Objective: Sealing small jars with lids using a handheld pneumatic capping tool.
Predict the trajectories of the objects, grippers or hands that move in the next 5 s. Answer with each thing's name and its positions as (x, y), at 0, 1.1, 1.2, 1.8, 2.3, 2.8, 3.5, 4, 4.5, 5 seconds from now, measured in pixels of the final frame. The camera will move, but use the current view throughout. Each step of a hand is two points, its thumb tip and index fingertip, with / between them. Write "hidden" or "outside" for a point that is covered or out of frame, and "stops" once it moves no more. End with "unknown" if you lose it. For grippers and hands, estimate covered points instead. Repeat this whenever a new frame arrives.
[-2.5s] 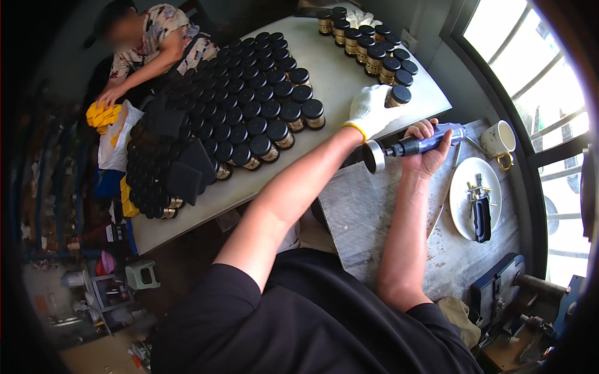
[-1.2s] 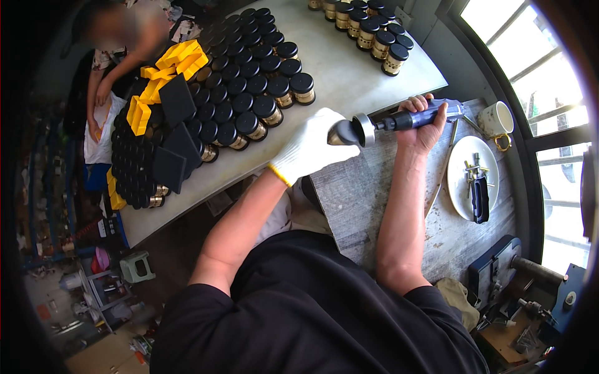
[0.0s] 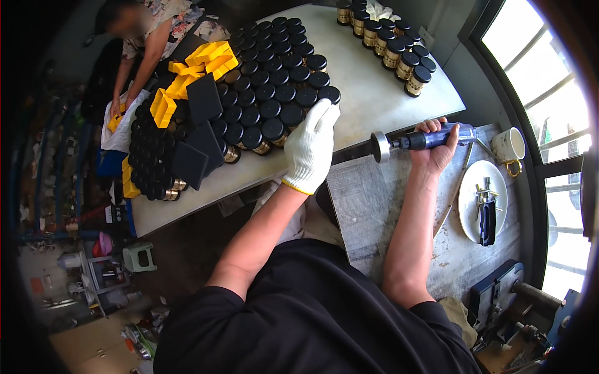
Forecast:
small jar with black lid: (372, 33) (372, 33) (375, 36) (374, 55) (375, 94) (378, 100) (370, 149) (367, 146) (363, 155) (363, 149)
small jar with black lid: (384, 42) (384, 42) (384, 42) (386, 52) (386, 84) stops
small jar with black lid: (394, 53) (394, 53) (394, 53) (397, 62) (403, 87) stops
small jar with black lid: (406, 65) (406, 65) (406, 65) (406, 65) (418, 80) stops
left hand: (337, 128)/(340, 110) (374, 19)/(371, 24) (373, 19)/(370, 25) (389, 44)/(390, 46) (399, 72)/(388, 69) (389, 110)/(375, 96) (372, 163)/(362, 148) (372, 161)/(365, 137) (364, 164)/(362, 145) (366, 158)/(362, 140)

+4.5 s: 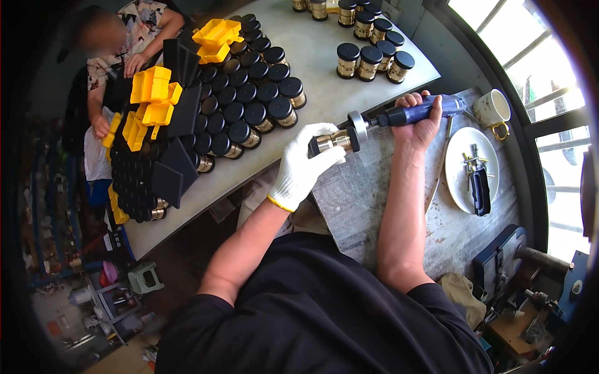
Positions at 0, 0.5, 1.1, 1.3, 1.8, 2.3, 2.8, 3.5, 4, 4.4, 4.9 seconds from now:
small jar with black lid: (334, 142) (334, 137) (338, 130) (341, 97) (300, 51) (272, 25) stops
small jar with black lid: (347, 60) (347, 60) (347, 60) (347, 60) (347, 60) (347, 61) (346, 131) (344, 135) (335, 137) (335, 137) (331, 83)
left hand: (339, 151)/(335, 131) (340, 144)/(334, 126) (344, 137)/(341, 118) (348, 112)/(347, 97) (304, 32)/(309, 24) (361, 72)/(346, 64) (350, 147)/(337, 131) (351, 153)/(340, 135) (342, 149)/(334, 126) (345, 148)/(336, 123) (338, 91)/(338, 81)

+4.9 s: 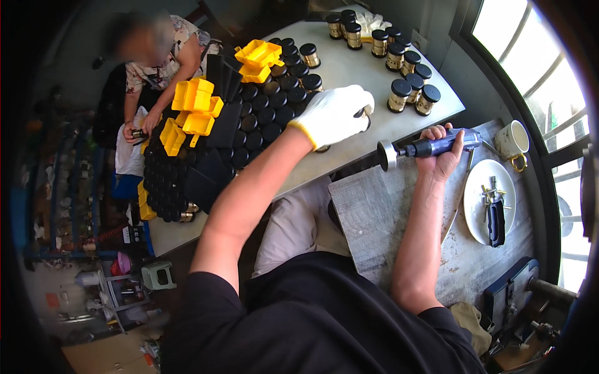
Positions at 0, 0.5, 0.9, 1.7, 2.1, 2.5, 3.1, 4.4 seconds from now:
small jar with black lid: (360, 114) (312, 62) stops
small jar with black lid: (399, 95) (399, 95) (385, 105) (370, 166) (360, 162) (361, 165) (362, 161) (320, 73)
small jar with black lid: (413, 88) (413, 88) (413, 88) (413, 88) (413, 88) (413, 88) (413, 88) (375, 103)
left hand: (367, 121)/(367, 112) (392, 109)/(384, 89) (395, 111)/(387, 103) (374, 181)/(364, 167) (371, 175)/(367, 156) (367, 175)/(360, 153) (370, 171)/(365, 152) (388, 108)/(382, 101)

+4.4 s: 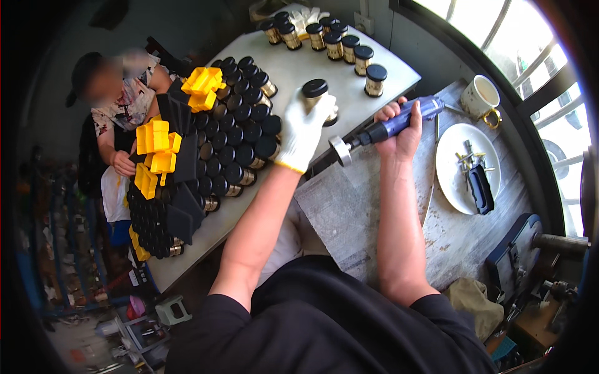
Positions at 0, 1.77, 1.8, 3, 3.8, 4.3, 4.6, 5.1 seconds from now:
small jar with black lid: (317, 99) (319, 164) (314, 165) (299, 115) (271, 94) stops
small jar with black lid: (375, 79) (375, 79) (375, 79) (375, 79) (371, 77) (310, 152) (326, 161) (319, 163)
left hand: (332, 101)/(326, 94) (335, 180)/(324, 166) (333, 180)/(324, 164) (312, 117)/(307, 110) (384, 88)/(370, 71) (324, 163)/(315, 152) (337, 174)/(322, 160) (335, 173)/(324, 152)

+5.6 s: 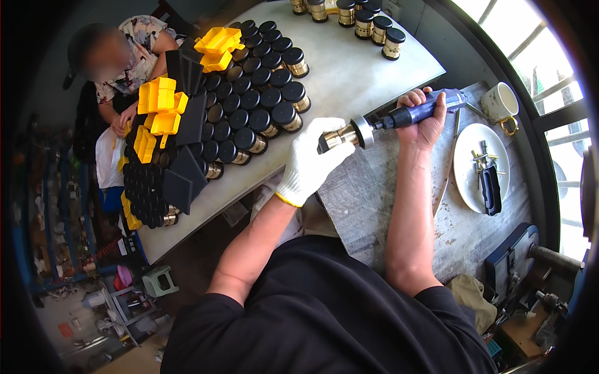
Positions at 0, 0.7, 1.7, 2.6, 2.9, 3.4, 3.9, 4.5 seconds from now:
small jar with black lid: (340, 138) (340, 90) (289, 48) (284, 42) stops
small jar with black lid: (299, 6) (299, 6) (299, 6) (298, 7) (297, 18) (333, 56) (347, 70) (345, 138)
small jar with black lid: outside outside outside (311, 1) (313, 15) (357, 54) (370, 72) (370, 72)
small jar with black lid: (318, 9) (318, 9) (318, 9) (318, 9) (326, 24) (376, 50) stops
left hand: (349, 148)/(340, 125) (347, 100)/(344, 89) (298, 46)/(296, 47) outside (324, 5)/(324, 6) (365, 43)/(363, 44) (372, 73)/(342, 58) (358, 153)/(346, 142)

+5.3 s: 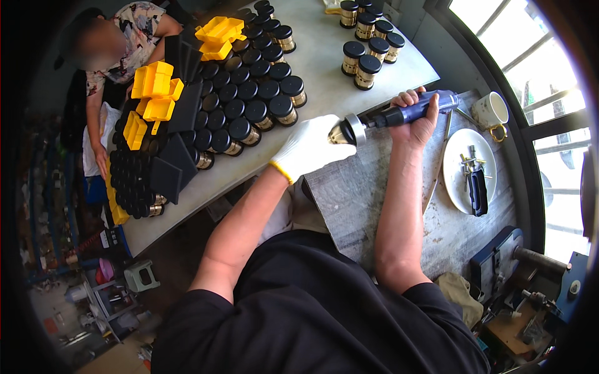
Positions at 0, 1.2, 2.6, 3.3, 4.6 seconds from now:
small jar with black lid: (341, 134) (336, 122) (291, 48) stops
small jar with black lid: (352, 57) (352, 57) (326, 109) (343, 134) (339, 130)
left hand: (348, 151)/(338, 135) (344, 125)/(342, 107) (345, 113)/(335, 100) (353, 151)/(338, 136) (351, 145)/(344, 121)

